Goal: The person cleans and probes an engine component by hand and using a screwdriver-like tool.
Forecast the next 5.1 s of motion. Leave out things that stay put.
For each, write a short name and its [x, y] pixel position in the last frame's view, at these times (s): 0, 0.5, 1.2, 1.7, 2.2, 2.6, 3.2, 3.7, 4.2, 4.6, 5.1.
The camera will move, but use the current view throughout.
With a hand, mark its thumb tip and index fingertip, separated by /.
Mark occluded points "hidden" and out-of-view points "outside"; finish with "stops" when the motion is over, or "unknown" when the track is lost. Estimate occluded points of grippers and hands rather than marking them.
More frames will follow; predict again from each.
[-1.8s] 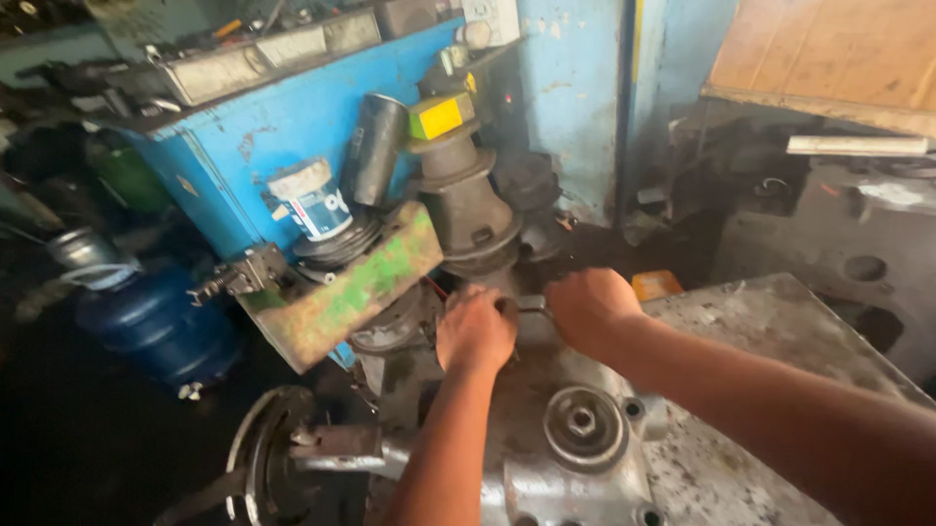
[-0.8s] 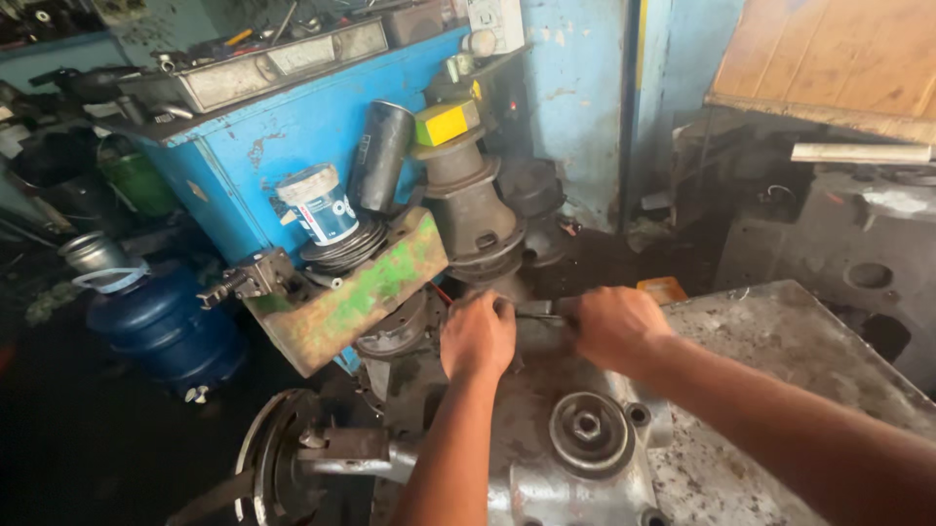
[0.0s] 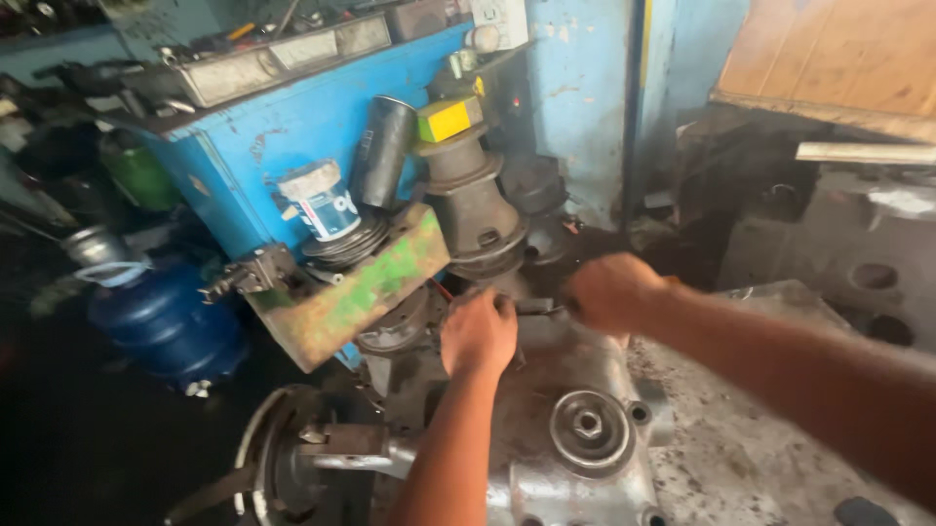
green-handled screwdriver: [567, 304] [559, 302] [557, 304] [555, 305] [551, 301] [549, 297] [551, 306] [544, 274] [555, 334] [583, 286] [614, 298]
left hand: [504, 297]/[492, 299] [501, 300]/[491, 304] [485, 293]/[479, 296] [485, 295]/[478, 296] [490, 294]/[478, 302] [493, 297]/[481, 300] [520, 305]/[507, 298] [531, 314]/[519, 310] [492, 301]/[489, 292] [474, 299]/[470, 296] [468, 299]/[466, 295]
right hand: [569, 308]/[578, 306] [564, 318]/[560, 302] [567, 308]/[574, 305] [545, 314]/[558, 308] [549, 305]/[548, 299] [555, 318]/[542, 298] [542, 317]/[549, 301] [517, 275]/[522, 266] [538, 337]/[533, 314] [558, 286]/[561, 299] [589, 291]/[575, 297]

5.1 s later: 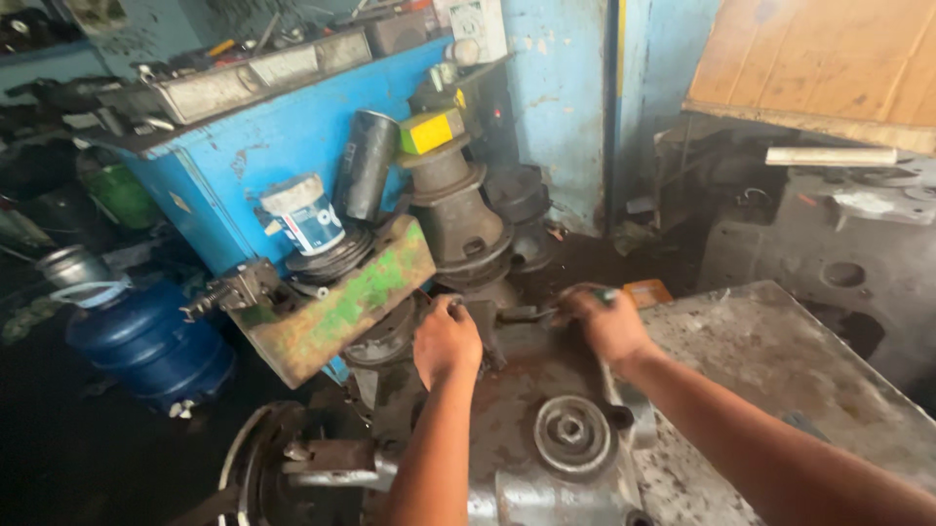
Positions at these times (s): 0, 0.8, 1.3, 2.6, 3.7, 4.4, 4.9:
green-handled screwdriver: [600, 298] [583, 271] [568, 286] [584, 278] [586, 278] [585, 280] [571, 281]
dark greasy rag: [490, 355] [479, 355] [475, 351] hidden [490, 303] [496, 324] [518, 452]
left hand: [458, 303]/[456, 300] [446, 304]/[444, 298] [443, 301]/[442, 295] [479, 302]/[472, 287] [523, 317]/[499, 294] [499, 344]/[489, 341] [521, 501]/[497, 480]
right hand: [575, 292]/[562, 298] [554, 270]/[541, 277] [541, 278]/[537, 276] [563, 260]/[567, 260] [562, 261]/[563, 275] [560, 260]/[572, 264] [546, 263]/[563, 264]

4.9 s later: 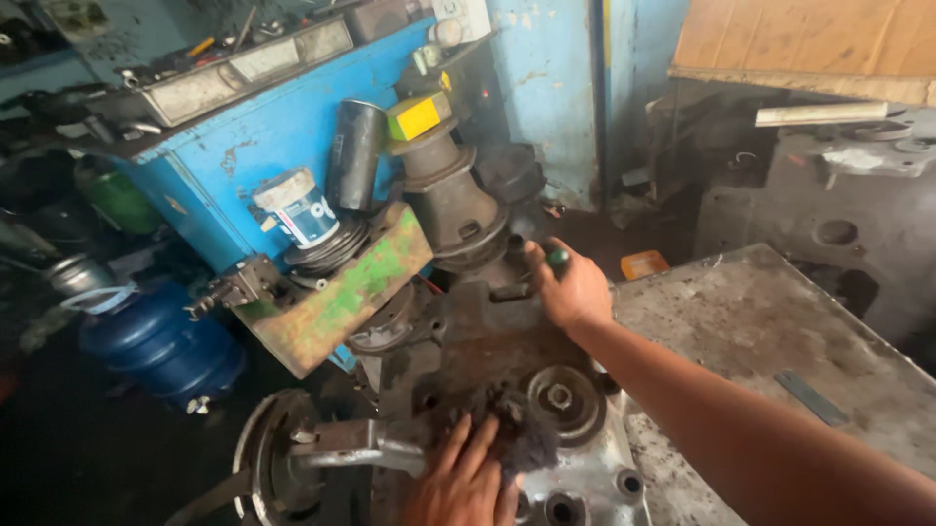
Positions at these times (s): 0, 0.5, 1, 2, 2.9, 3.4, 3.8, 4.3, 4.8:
green-handled screwdriver: [556, 260] [554, 260] [550, 267] [555, 263] [553, 268] [526, 271] [554, 257] [531, 285] [541, 287]
dark greasy rag: [512, 428] [474, 315] [457, 401] [459, 340] [468, 286] stops
left hand: [516, 474]/[494, 456] [479, 344]/[468, 342] [497, 463]/[479, 437] [484, 388]/[463, 367] [495, 306]/[469, 305] [476, 292]/[468, 298] stops
right hand: [530, 244]/[548, 244] [525, 247]/[548, 243] [526, 249]/[549, 246] [530, 247]/[548, 255] [529, 260]/[534, 266] [505, 276]/[520, 284] [523, 260]/[519, 279] [507, 285]/[514, 285] [515, 284]/[520, 286]

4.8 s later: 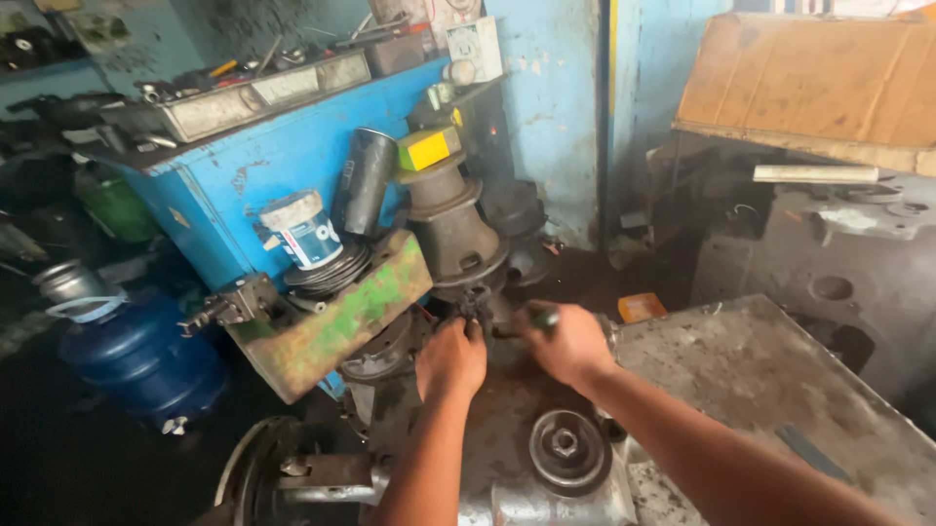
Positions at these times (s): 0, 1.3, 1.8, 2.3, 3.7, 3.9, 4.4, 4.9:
green-handled screwdriver: [546, 319] [531, 302] [529, 309] [535, 301] [579, 291] [564, 289] [544, 281] [549, 272]
right hand: [520, 315]/[524, 317] [514, 295]/[526, 310] [500, 301]/[511, 308] [506, 294]/[514, 305] [550, 265]/[563, 283] [540, 283]/[553, 306] [523, 288]/[534, 315] [527, 288]/[532, 308]

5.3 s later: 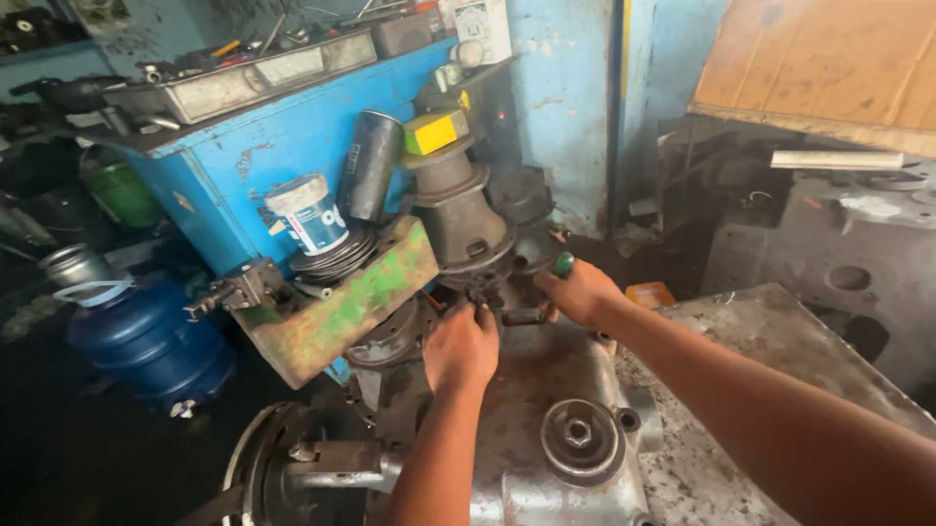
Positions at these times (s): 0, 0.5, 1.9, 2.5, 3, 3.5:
green-handled screwdriver: [562, 267] [565, 288] [565, 286] [567, 284] [573, 280] [577, 287]
dark greasy rag: [480, 294] [481, 293] [489, 294] [493, 299] [499, 299] [485, 304]
right hand: [541, 278]/[543, 302] [533, 285]/[536, 285] [537, 282]/[533, 296] [534, 284]/[542, 304] [541, 274]/[550, 294] [539, 273]/[545, 277]

